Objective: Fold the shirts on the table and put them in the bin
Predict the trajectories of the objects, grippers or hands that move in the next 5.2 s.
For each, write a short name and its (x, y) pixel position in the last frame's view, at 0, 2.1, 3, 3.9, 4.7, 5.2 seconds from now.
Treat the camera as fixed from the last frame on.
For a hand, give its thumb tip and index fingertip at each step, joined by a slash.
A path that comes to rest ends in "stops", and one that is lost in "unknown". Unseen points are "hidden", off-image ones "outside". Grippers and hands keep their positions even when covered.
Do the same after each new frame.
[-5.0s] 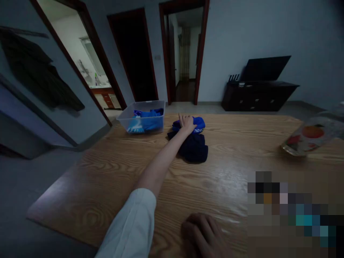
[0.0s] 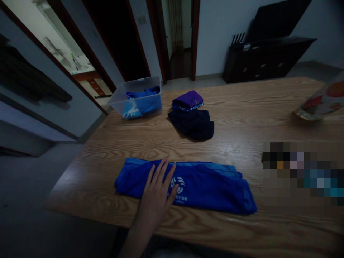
blue shirt with white logo: (184, 185) (174, 177) (171, 179) (171, 180) (172, 184) (171, 186)

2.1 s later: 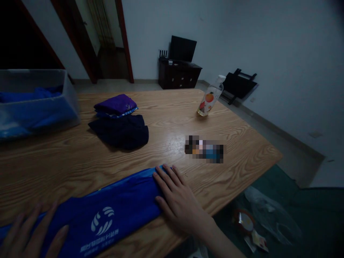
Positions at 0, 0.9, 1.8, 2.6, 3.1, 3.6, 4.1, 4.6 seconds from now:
blue shirt with white logo: (97, 214) (92, 219) (91, 222) (95, 226) (92, 230) (97, 225) (99, 225) (142, 214)
right hand: (155, 201)/(152, 175) (163, 184)/(157, 171) (176, 184)/(175, 164) (175, 185)/(170, 172) (181, 183)/(174, 173) (184, 185)/(177, 171) (186, 179)/(180, 171) (197, 185)/(191, 180)

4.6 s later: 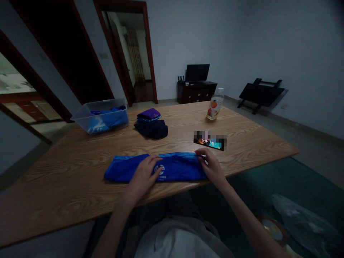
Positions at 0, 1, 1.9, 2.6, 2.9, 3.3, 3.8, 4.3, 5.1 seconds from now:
blue shirt with white logo: (163, 168) (159, 168) (158, 169) (155, 168) (154, 169) (154, 168) (152, 167) stops
left hand: (162, 168)/(163, 160) (131, 161)/(131, 158) (131, 161)/(131, 159) (122, 168)/(119, 169) (120, 168)/(119, 169) (128, 167)/(127, 165) (125, 165)/(124, 165) (122, 164)/(121, 164) (121, 164)/(121, 164)
right hand: (198, 157)/(195, 153) (191, 162)/(189, 153) (192, 162)/(189, 156) (189, 156)/(186, 151) (187, 153)/(184, 148) (183, 153)/(178, 151) (178, 159)/(175, 150) stops

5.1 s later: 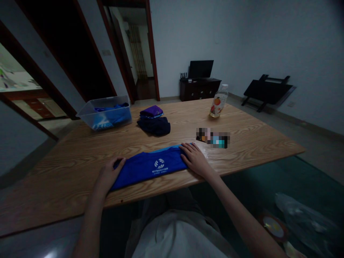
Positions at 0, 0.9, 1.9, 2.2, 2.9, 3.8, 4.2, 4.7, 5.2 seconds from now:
blue shirt with white logo: (154, 163) (154, 163) (155, 163) (157, 161) (159, 162) (159, 164) (148, 104) (151, 136) (159, 173)
left hand: (125, 159)/(125, 159) (125, 159)/(125, 160) (125, 164)/(123, 163) (129, 160)/(128, 157) (130, 175)/(132, 170) (121, 166)/(124, 166) (97, 81)/(97, 84) (112, 150)/(112, 154) (114, 208)/(126, 198)
right hand: (182, 155)/(178, 147) (182, 155)/(178, 147) (183, 152)/(180, 146) (182, 148)/(178, 146) (182, 155)/(178, 153) (181, 149)/(180, 150) (173, 74)/(177, 81) (187, 131)/(183, 133) (199, 178)/(192, 179)

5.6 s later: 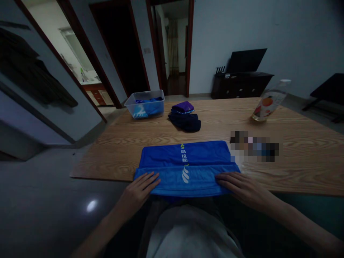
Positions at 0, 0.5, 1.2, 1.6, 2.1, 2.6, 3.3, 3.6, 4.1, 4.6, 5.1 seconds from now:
blue shirt with white logo: (186, 168) (187, 158) (182, 155) (182, 154) (181, 154) (181, 153) (181, 154) (182, 153) (180, 154) (184, 154) (166, 151)
left hand: (146, 189)/(160, 180) (151, 153)/(154, 152) (163, 148)/(164, 146) (166, 149)/(168, 147) (170, 161)/(173, 150) (170, 160)/(172, 151) (171, 160)/(170, 152) (167, 158)/(168, 151) (150, 154)/(142, 148) (148, 153)/(142, 146) (139, 134)/(127, 124)
right hand: (229, 187)/(217, 183) (218, 152)/(214, 150) (204, 161)/(199, 151) (203, 160)/(199, 149) (204, 160)/(200, 149) (204, 160)/(200, 149) (204, 160)/(200, 149) (205, 160)/(201, 149) (207, 158)/(203, 147) unknown

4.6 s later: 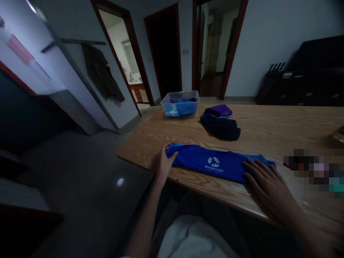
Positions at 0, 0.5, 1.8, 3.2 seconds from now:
blue shirt with white logo: (214, 162) (195, 154) (222, 163) (229, 165)
left hand: (176, 152)/(171, 144) (172, 132)/(163, 121) (223, 170)/(224, 158) (228, 158)/(220, 154)

